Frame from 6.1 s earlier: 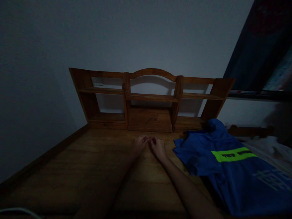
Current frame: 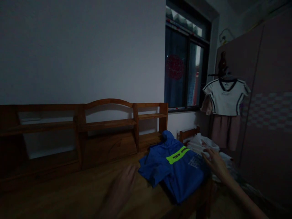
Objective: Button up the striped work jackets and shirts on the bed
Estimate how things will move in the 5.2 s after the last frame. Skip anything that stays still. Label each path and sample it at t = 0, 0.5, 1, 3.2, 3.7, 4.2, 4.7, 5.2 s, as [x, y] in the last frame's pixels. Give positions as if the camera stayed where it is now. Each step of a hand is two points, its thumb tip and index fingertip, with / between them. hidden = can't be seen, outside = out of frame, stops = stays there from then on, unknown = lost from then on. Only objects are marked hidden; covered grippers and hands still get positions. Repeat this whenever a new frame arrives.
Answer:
blue work jacket with neon green stripes: [174, 164] [174, 164] [176, 163] [132, 146] [122, 147] [87, 203] [89, 209] [91, 213]
left hand: [133, 175]/[138, 169] [186, 207]/[185, 183] [181, 197]/[181, 190] [87, 143]/[88, 144] outside [26, 210]/[28, 195] [117, 180]/[117, 172] [116, 182]/[117, 179]
right hand: [203, 154]/[204, 151] [201, 158]/[202, 159] [201, 160]/[205, 161] [177, 76]/[162, 82] unknown

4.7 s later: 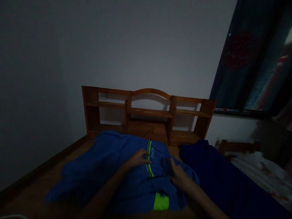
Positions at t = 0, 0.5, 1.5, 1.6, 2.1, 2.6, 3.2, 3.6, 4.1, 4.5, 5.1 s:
blue work jacket with neon green stripes: [130, 175] [130, 177] [131, 177] [132, 176] [132, 178] [133, 178] [132, 178] [132, 178] [132, 178] [135, 176] [136, 174]
left hand: [150, 163]/[150, 156] [150, 164]/[150, 162] [155, 167]/[155, 161] [155, 165]/[155, 160] [155, 164]/[155, 161] [155, 164]/[155, 162] [154, 163]/[154, 162] [154, 163]/[154, 161] [155, 161]/[155, 160] [149, 160]/[148, 156] [146, 157]/[144, 155]

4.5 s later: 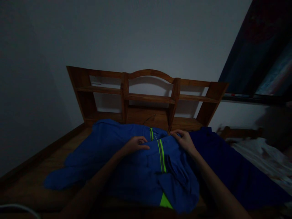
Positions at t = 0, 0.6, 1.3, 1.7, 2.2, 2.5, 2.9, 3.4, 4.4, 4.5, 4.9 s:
blue work jacket with neon green stripes: [134, 164] [135, 161] [136, 162] [137, 162] [137, 162] [137, 162] [137, 162] [137, 162] [137, 162] [138, 162] [142, 161]
left hand: [149, 148]/[148, 144] [145, 145]/[144, 143] [146, 145]/[146, 147] [147, 146]/[147, 146] [146, 146]/[146, 145] [145, 145]/[145, 144] [146, 145]/[146, 144] [146, 145]/[147, 144] [147, 145]/[147, 144] [146, 145]/[146, 144] [138, 142]/[138, 140]
right hand: [172, 133]/[170, 134] [152, 144]/[150, 136] [150, 146]/[148, 144] [149, 144]/[148, 143] [150, 145]/[149, 144] [150, 147]/[150, 146] [150, 146]/[149, 144] [149, 146]/[149, 141] [148, 147]/[148, 145] [149, 147]/[148, 145] [162, 137]/[163, 137]

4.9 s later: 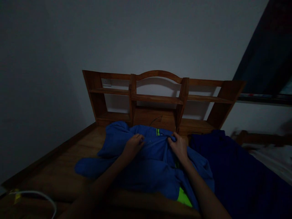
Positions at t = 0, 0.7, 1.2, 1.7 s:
left hand: [145, 142]/[145, 140] [148, 146]/[148, 142] [149, 146]/[150, 145] [150, 148]/[151, 146]
right hand: [169, 138]/[170, 138] [155, 147]/[151, 139] [154, 148]/[154, 139] [156, 148]/[154, 145]

